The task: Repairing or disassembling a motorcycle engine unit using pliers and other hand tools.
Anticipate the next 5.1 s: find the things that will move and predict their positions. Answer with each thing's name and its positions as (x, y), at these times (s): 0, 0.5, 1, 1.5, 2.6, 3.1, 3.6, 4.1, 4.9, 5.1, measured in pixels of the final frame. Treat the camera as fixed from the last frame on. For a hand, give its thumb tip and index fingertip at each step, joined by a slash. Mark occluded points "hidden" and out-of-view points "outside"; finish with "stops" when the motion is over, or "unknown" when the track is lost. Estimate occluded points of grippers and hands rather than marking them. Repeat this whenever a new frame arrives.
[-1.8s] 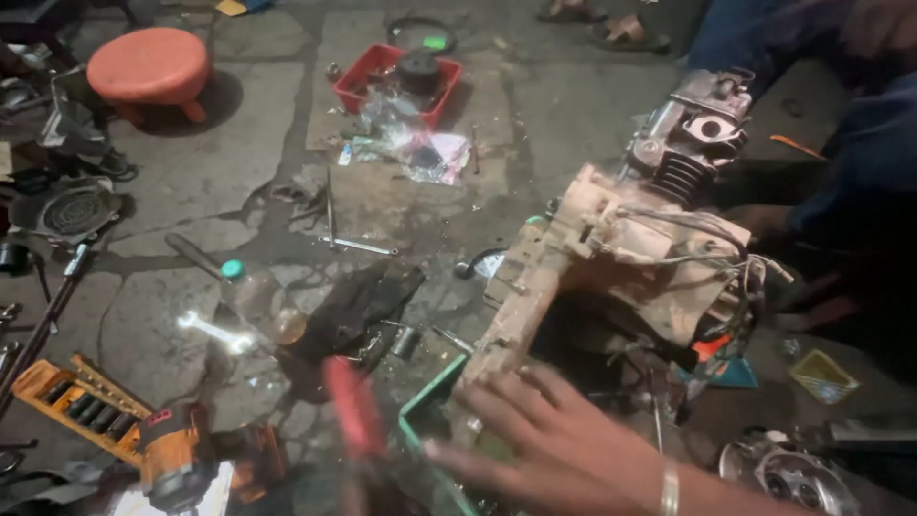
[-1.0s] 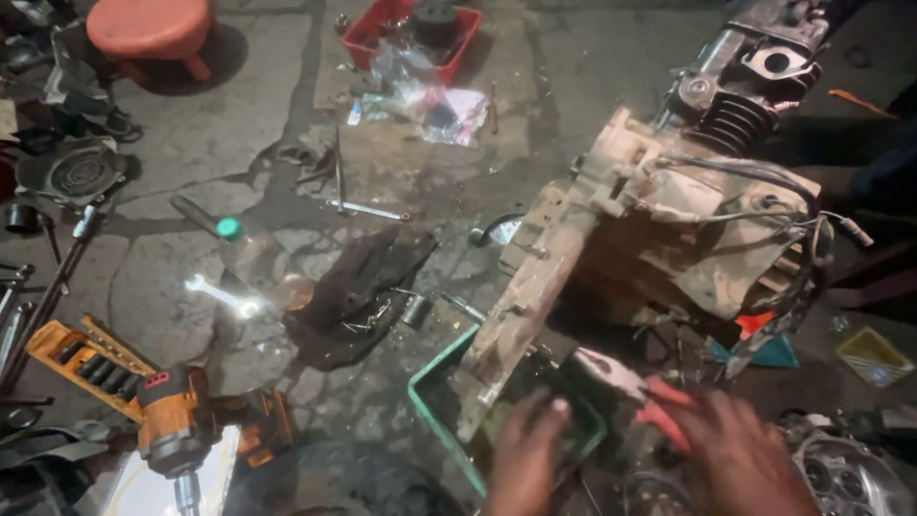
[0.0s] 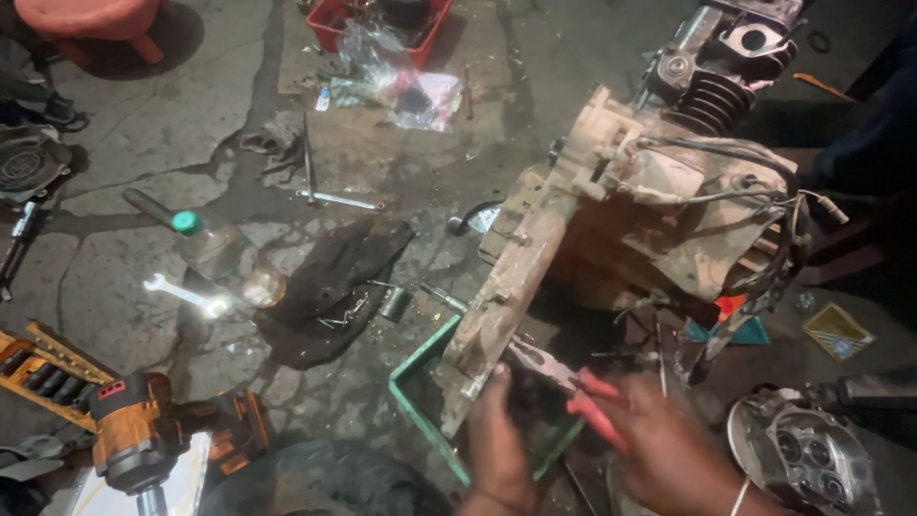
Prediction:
right hand: (631, 444)/(589, 394) (625, 437)/(593, 394) (620, 439)/(590, 369) (632, 427)/(602, 371) (618, 418)/(606, 379) (614, 452)/(580, 412) (611, 404)/(603, 366) (602, 415)/(578, 367) (625, 402)/(598, 364) (618, 426)/(593, 374)

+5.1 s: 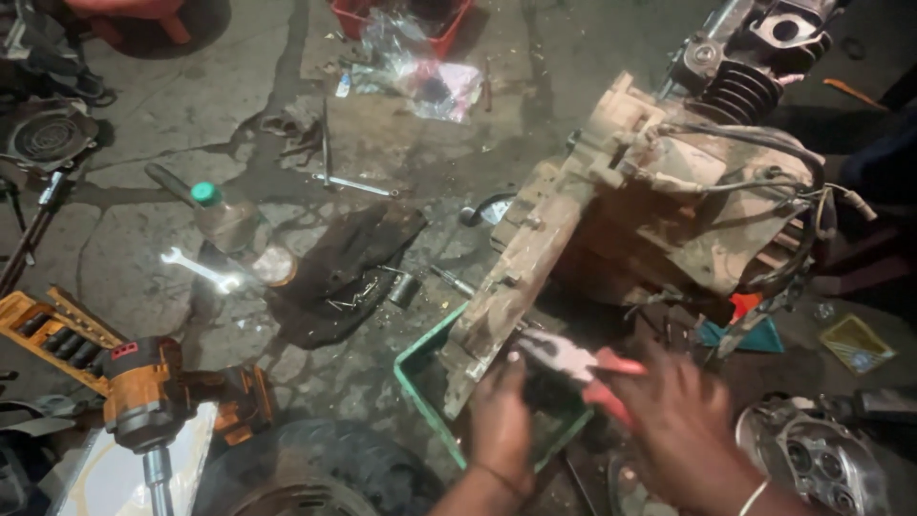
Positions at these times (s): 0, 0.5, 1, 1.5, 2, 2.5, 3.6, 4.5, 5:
red-handled pliers: (596, 368) (539, 395) (526, 412) (513, 417) (517, 412) (532, 412) (510, 428) (543, 429) (503, 419)
left hand: (514, 358)/(517, 357) (507, 376)/(495, 357) (468, 368)/(462, 343) (470, 361)/(461, 341) (475, 370)/(465, 354) (476, 365)/(466, 347) (476, 369)/(468, 351) stops
right hand: (630, 421)/(608, 368) (515, 467)/(522, 407) (481, 467)/(495, 421) (476, 465)/(474, 454) (468, 463)/(474, 436) (505, 469)/(508, 454) (467, 474)/(476, 443) (503, 475)/(509, 435) (459, 457)/(478, 419)

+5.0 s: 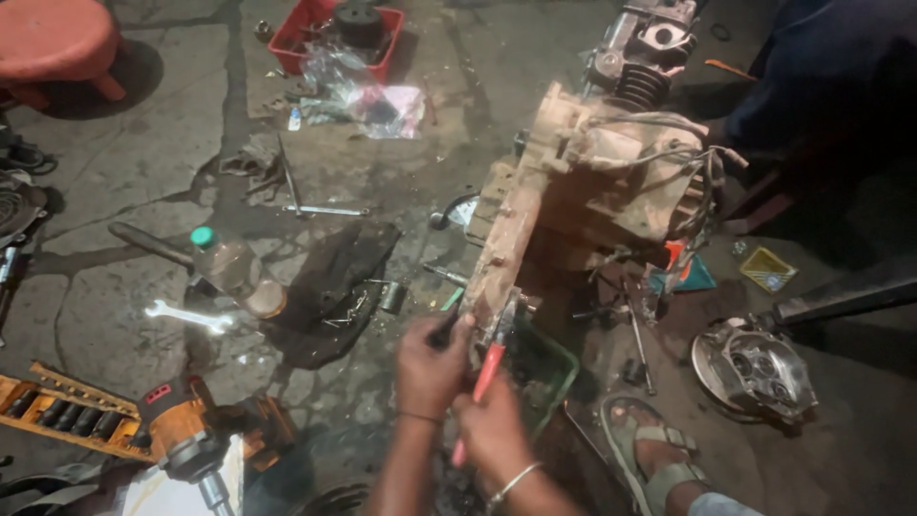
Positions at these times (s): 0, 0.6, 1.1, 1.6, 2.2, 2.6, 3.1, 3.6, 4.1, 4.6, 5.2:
red-handled pliers: (490, 365) (503, 358) (525, 371) (527, 374) (511, 363) (508, 359) (519, 357) (569, 346) (634, 309) (618, 369) (564, 334)
left hand: (469, 322)/(456, 319) (476, 321)/(468, 323) (479, 322)/(468, 322) (481, 321)/(466, 316) (479, 321)/(468, 317) (480, 319)/(469, 313) (482, 317)/(473, 315) (479, 316)/(456, 304) (523, 323)/(529, 315) (501, 319)/(507, 310) (508, 315)/(513, 308)
right hand: (460, 401)/(470, 371) (472, 384)/(475, 375) (501, 419)/(521, 387) (500, 419)/(509, 370) (478, 403)/(508, 347) (478, 398)/(521, 340) (493, 400)/(513, 345) (541, 381)/(568, 330) (648, 369)/(640, 328) (631, 421)/(618, 382) (602, 370)/(571, 350)

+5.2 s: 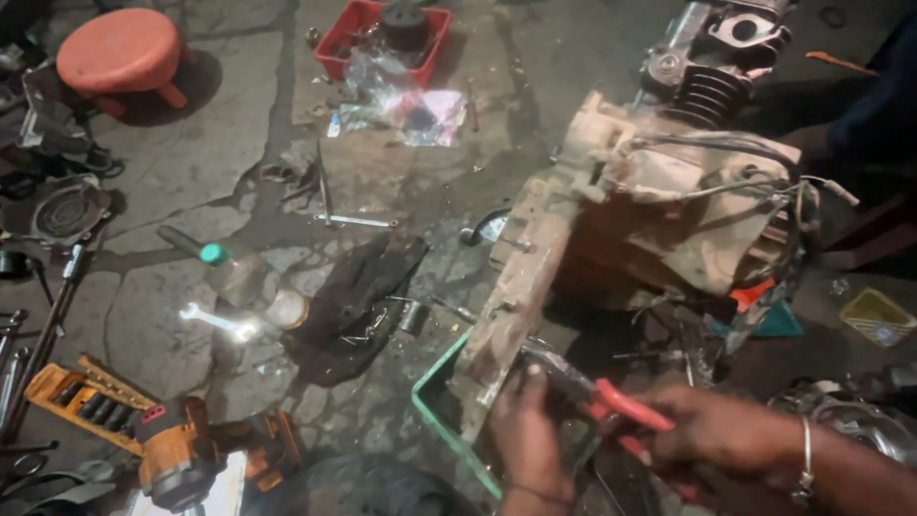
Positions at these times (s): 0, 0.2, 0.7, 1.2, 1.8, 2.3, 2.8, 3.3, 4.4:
red-handled pliers: (602, 400) (595, 396) (587, 386) (598, 380) (589, 379) (593, 386) (595, 383) (618, 372) (595, 388)
left hand: (531, 370)/(539, 359) (533, 370)/(528, 355) (526, 368)/(524, 353) (533, 374)/(539, 353) (518, 373)/(531, 362) (521, 380)/(540, 363) (538, 388)/(549, 373) (528, 395)/(540, 366) (522, 376)/(533, 368)
right hand: (648, 460)/(611, 421) (632, 444)/(605, 425) (616, 437)/(603, 425) (631, 442)/(599, 378) (632, 420)/(607, 380) (634, 424)/(602, 378) (646, 427)/(610, 383) (653, 427)/(623, 364) (639, 450)/(612, 419)

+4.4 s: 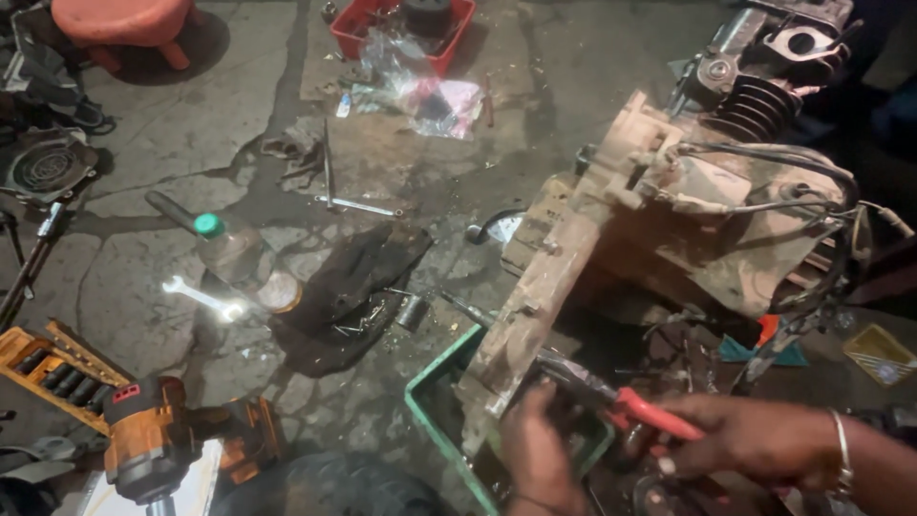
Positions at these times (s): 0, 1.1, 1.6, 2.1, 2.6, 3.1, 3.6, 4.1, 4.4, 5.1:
red-handled pliers: (622, 401) (633, 419) (635, 430) (635, 400) (629, 402) (631, 394) (631, 398) (628, 397) (627, 406) (634, 409)
left hand: (544, 384)/(555, 376) (558, 388)/(576, 366) (569, 403)/(573, 373) (571, 395)/(582, 360) (566, 394)/(578, 363) (577, 397)/(584, 371) (575, 397)/(580, 370) (567, 390)/(587, 386) (570, 386)/(591, 382) (590, 395)/(599, 373)
right hand: (672, 473)/(637, 436) (716, 469)/(723, 427) (687, 502)/(669, 433) (681, 486)/(668, 415) (681, 472)/(646, 396) (677, 475)/(655, 407) (682, 504)/(660, 410) (688, 474)/(649, 403) (685, 508)/(644, 410) (690, 498)/(646, 428)

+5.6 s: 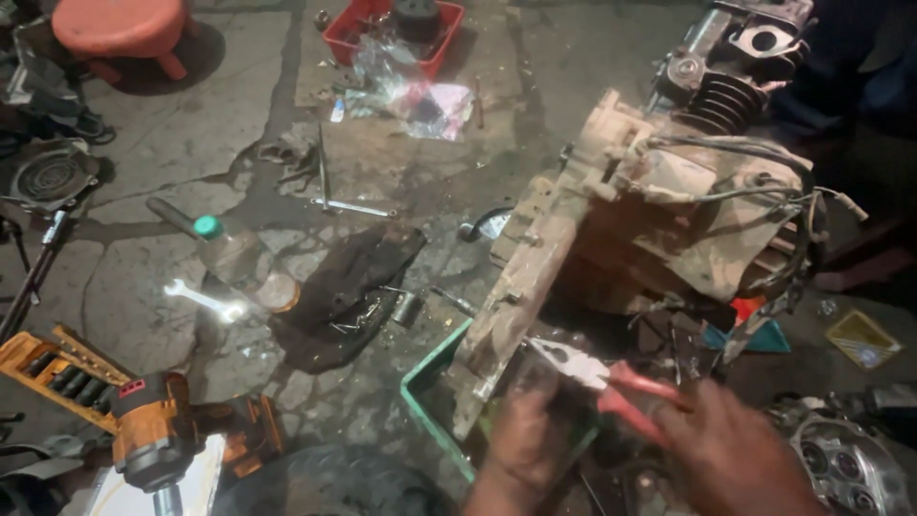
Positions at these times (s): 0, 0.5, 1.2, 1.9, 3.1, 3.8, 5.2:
red-handled pliers: (609, 380) (603, 381) (587, 380) (590, 382) (629, 397) (674, 433) (757, 482)
left hand: (555, 370)/(564, 353) (544, 374)/(558, 351) (527, 360)/(548, 355) (539, 364)/(548, 366) (578, 378)/(575, 364) (648, 415)/(644, 378) (593, 368)/(614, 389)
right hand: (672, 446)/(646, 405) (666, 448)/(653, 385) (655, 432)/(640, 379) (654, 468)/(629, 396) (683, 487)/(670, 416) (684, 481)/(675, 434) (748, 511)/(764, 449)

